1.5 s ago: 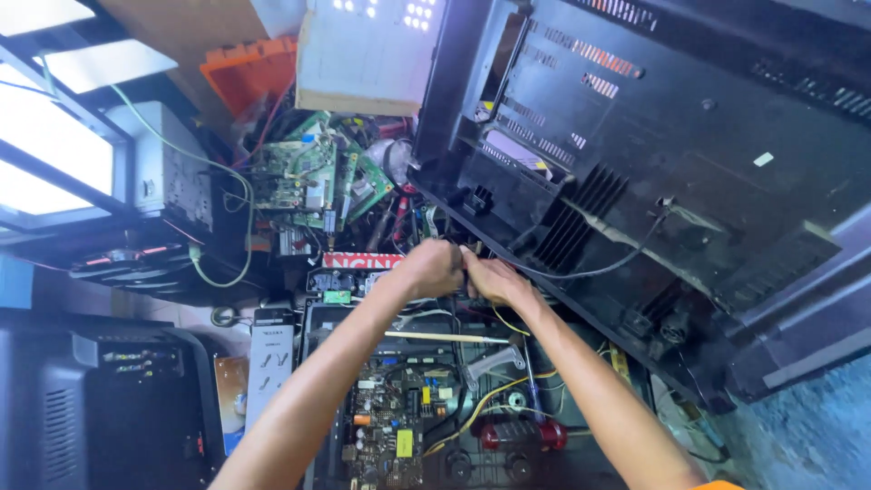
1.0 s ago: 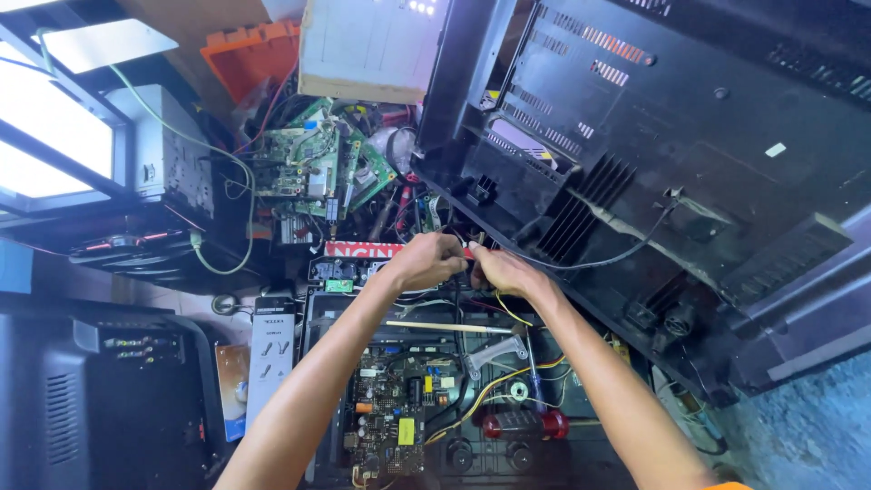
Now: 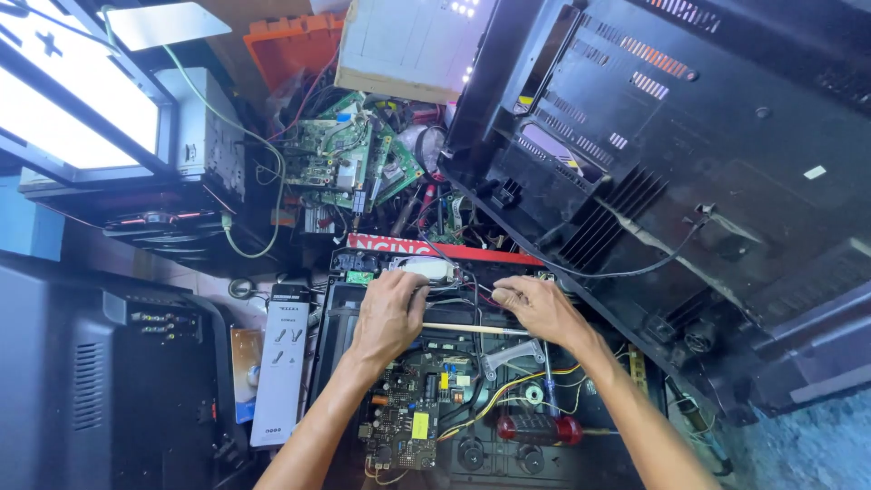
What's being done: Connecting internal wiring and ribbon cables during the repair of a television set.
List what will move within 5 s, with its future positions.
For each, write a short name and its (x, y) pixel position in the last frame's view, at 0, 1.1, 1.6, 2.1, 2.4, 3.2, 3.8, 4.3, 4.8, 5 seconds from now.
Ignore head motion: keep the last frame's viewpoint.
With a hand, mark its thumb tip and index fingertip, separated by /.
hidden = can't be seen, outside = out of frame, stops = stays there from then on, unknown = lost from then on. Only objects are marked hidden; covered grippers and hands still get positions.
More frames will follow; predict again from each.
small tan and green wired circuit board: hidden hidden (555, 312) hidden hidden hidden hidden (522, 305) (537, 336) (537, 327)
left hand: (424, 290)/(429, 286) (429, 299)/(425, 292) (467, 344)/(474, 341) (488, 362)/(482, 357) (487, 360)/(479, 355) (487, 287)/(488, 286) (484, 286)/(484, 283) (483, 283)/(484, 281) (481, 273)/(486, 270) (490, 283)/(494, 283)
right hand: (495, 295)/(494, 295) (526, 312)/(511, 316) (572, 324)/(551, 316) (496, 306)/(494, 301) (506, 287)/(503, 287) (518, 279)/(511, 285) (536, 281)/(520, 264) (536, 308)/(520, 263) (525, 319)/(517, 268) (528, 307)/(521, 288)

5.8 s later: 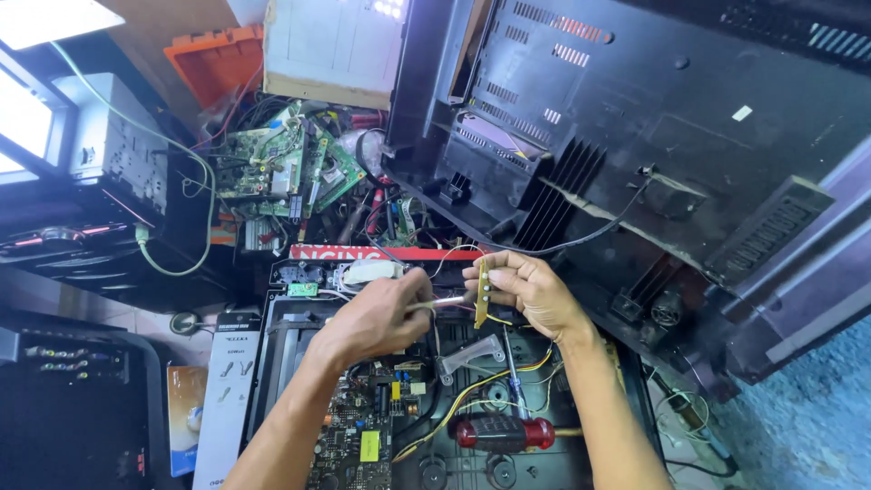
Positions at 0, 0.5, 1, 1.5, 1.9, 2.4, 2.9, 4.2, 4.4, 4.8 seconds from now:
wooden-handled paintbrush: (422, 306) (435, 286) (434, 289) (427, 275) (449, 275) (434, 272) (448, 292) (390, 267) (399, 276) (394, 278)
small tan and green wired circuit board: (482, 294) (469, 296) (476, 304) (496, 286) (501, 278) (505, 280) (491, 276) (494, 290) stops
left hand: (425, 321)/(425, 313) (450, 302)/(449, 303) (454, 298)/(453, 300) (436, 278)/(448, 262) (439, 282)/(451, 274) (420, 278)/(431, 274) (435, 298)/(450, 292) (433, 271)/(445, 262) (443, 284)/(452, 287) (443, 281)/(455, 275)
right hand: (485, 276)/(473, 266) (475, 272)/(467, 258) (478, 287)/(467, 266) (497, 262)/(477, 254) (504, 257)/(483, 248) (504, 255)/(482, 243) (494, 265)/(480, 243) (495, 269)/(475, 250) (490, 274)/(471, 253) (497, 272)/(480, 249)

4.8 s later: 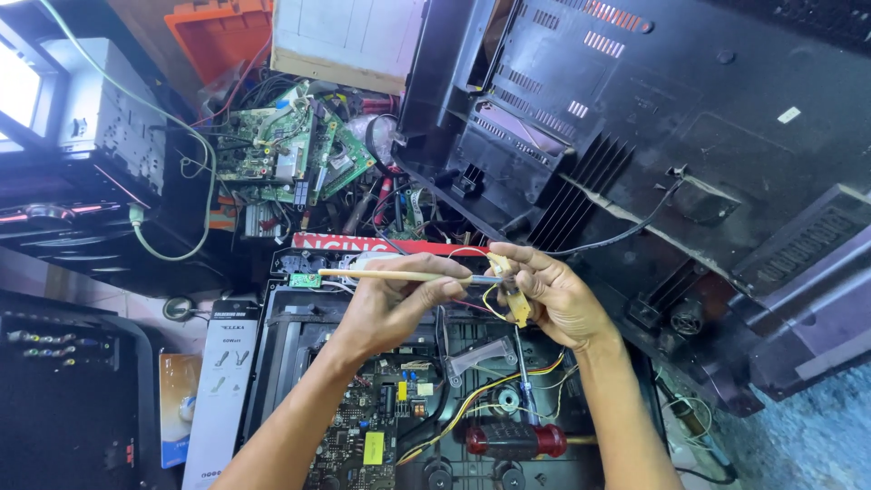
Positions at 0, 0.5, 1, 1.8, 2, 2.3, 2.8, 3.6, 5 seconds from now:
wooden-handled paintbrush: (411, 276) (416, 280) (438, 301) (403, 276) (408, 281) (401, 269) (418, 281) (428, 288) (418, 280)
small tan and green wired circuit board: (510, 289) (506, 291) (498, 283) (493, 295) (492, 293) (492, 283) (495, 272) (492, 269) (491, 285)
left hand: (465, 282)/(477, 276) (461, 281)/(468, 277) (481, 309)/(486, 309) (454, 271)/(463, 264) (452, 269)/(461, 265) (441, 260)/(450, 258) (461, 274)/(470, 269) (470, 293)/(478, 287) (456, 272)/(458, 273)
right hand: (515, 273)/(496, 247) (506, 279)/(493, 253) (506, 274)/(490, 249) (499, 282)/(483, 249) (498, 285)/(483, 255) (496, 288)/(483, 259) (493, 292)/(475, 258) (506, 288)/(488, 250) (484, 301)/(476, 264)

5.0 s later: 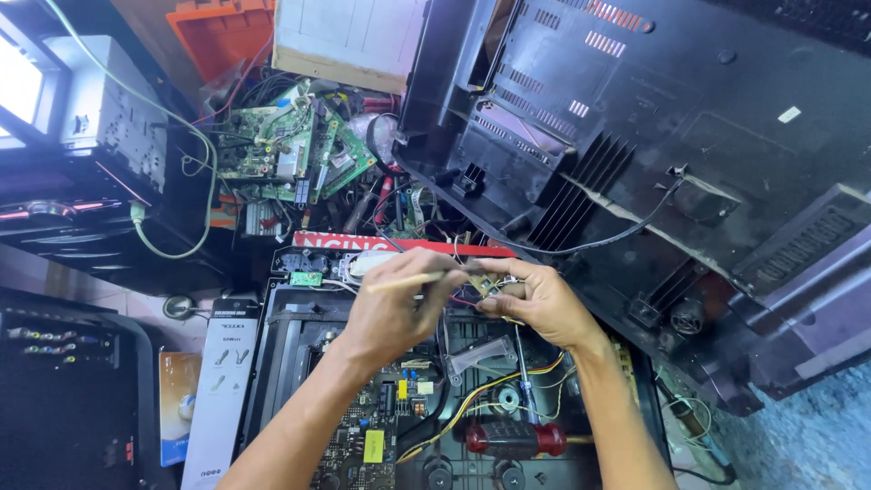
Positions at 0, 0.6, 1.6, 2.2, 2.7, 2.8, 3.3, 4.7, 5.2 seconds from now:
wooden-handled paintbrush: (419, 279) (397, 258) (418, 270) (368, 242) (408, 293) (417, 295) (417, 286) (399, 287) (408, 287)
small tan and green wired circuit board: (493, 283) (489, 279) (495, 329) stops
translucent plastic bracket: (480, 354) (480, 354) (480, 354) (480, 364) (501, 269) (496, 269) (497, 265) (490, 271) (499, 272)
left hand: (457, 271)/(459, 272) (433, 252)/(437, 257) (458, 288)/(463, 304) (403, 227)/(418, 241) (470, 283)/(473, 273) (473, 283)/(478, 272) (475, 285)/(481, 278) (455, 270)/(461, 266) (464, 270)/(469, 265)
right hand: (484, 301)/(477, 263) (487, 292)/(477, 257) (491, 307)/(490, 317) (493, 360)/(494, 349) (510, 277)/(494, 251) (505, 278)/(491, 252) (510, 282)/(497, 244) (493, 294)/(490, 245) (510, 275)/(498, 242)

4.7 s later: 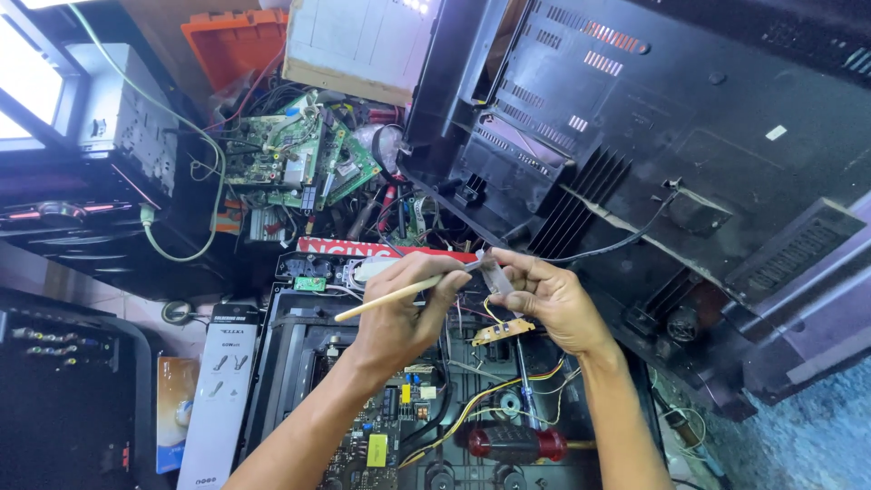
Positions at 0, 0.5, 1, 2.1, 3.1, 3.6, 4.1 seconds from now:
wooden-handled paintbrush: (408, 290) (418, 291) (425, 297) (422, 284) (407, 270) (406, 284) (425, 291)
left hand: (462, 275)/(469, 271) (472, 274)/(477, 270) (477, 279)/(483, 273) (476, 281)/(480, 278) (457, 270)/(458, 279) (467, 273)/(468, 268) (481, 284)/(483, 280)
right hand: (496, 300)/(494, 253) (513, 282)/(502, 249) (509, 295)/(509, 239) (508, 293)/(497, 251) (510, 277)/(505, 243) (497, 299)/(498, 254) (498, 299)/(503, 250)

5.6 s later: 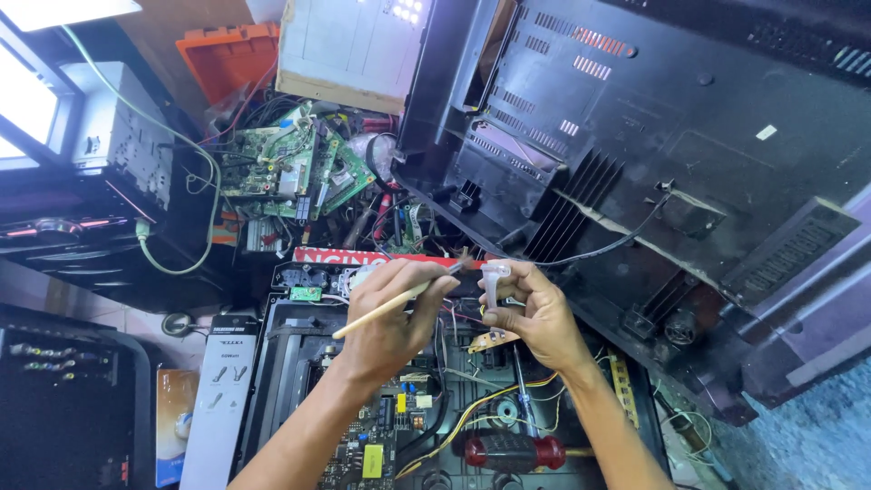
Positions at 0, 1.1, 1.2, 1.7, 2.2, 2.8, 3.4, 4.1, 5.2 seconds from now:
wooden-handled paintbrush: (401, 298) (434, 312) (436, 314) (431, 300) (393, 280) (378, 272) (397, 285) (398, 268) (509, 388)
translucent plastic bracket: (493, 284) (519, 287) (519, 287) (519, 289) (513, 293) (508, 295) (504, 298) (514, 289) (491, 292)
left hand: (456, 282)/(456, 278) (480, 309)/(476, 309) (483, 315)/(478, 316) (475, 307)/(471, 308) (448, 279)/(450, 286) (423, 258)/(431, 268) (442, 284)/(439, 296) (459, 291)/(447, 300) (476, 315)/(480, 282)
right hand: (481, 316)/(490, 265) (502, 290)/(516, 279) (501, 290)/(516, 279) (498, 294)/(511, 282) (490, 299)/(501, 272) (487, 303)/(470, 286) (511, 294)/(506, 264) (521, 281)/(533, 245) (512, 288)/(507, 252)

